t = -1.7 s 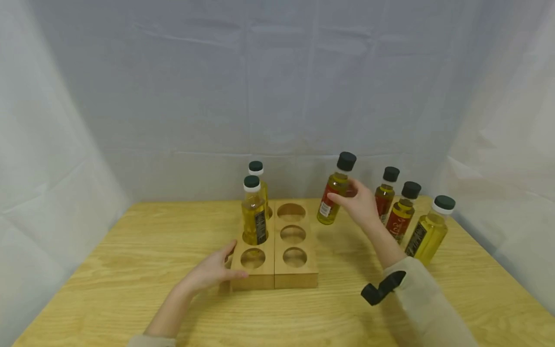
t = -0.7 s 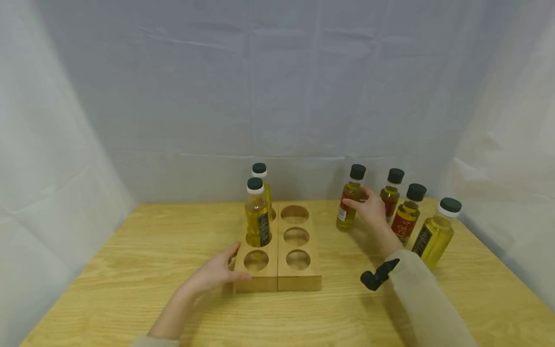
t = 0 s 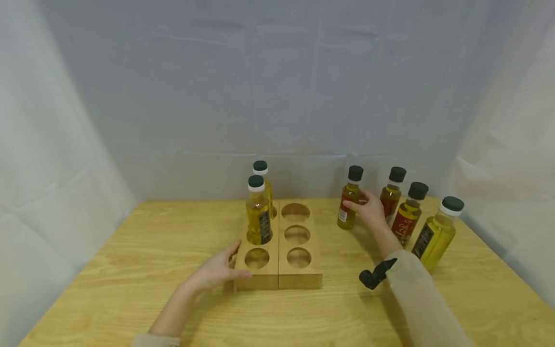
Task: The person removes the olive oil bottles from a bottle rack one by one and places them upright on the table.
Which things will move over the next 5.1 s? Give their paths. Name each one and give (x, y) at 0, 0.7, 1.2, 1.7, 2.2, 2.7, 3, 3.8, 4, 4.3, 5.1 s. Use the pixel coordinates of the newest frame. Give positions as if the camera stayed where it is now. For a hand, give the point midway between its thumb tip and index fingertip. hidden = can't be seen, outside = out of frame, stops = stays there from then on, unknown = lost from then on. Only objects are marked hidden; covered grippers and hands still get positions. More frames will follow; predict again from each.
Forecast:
olive oil bottle with white collar and black label: (258, 214) (258, 214) (258, 214) (258, 214) (258, 214) (258, 214) (258, 214) (258, 214) (261, 211) (268, 203) (307, 185)
right hand: (343, 194) (349, 199) (345, 198) (321, 197) (287, 202) (265, 208) (257, 208) (253, 207) (255, 206) (262, 194) (304, 175)

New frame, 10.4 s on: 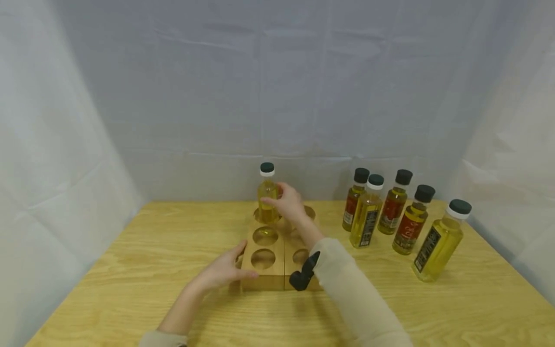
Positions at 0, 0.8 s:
olive oil bottle with white collar: (268, 196) (278, 185)
right hand: (262, 191) (273, 179)

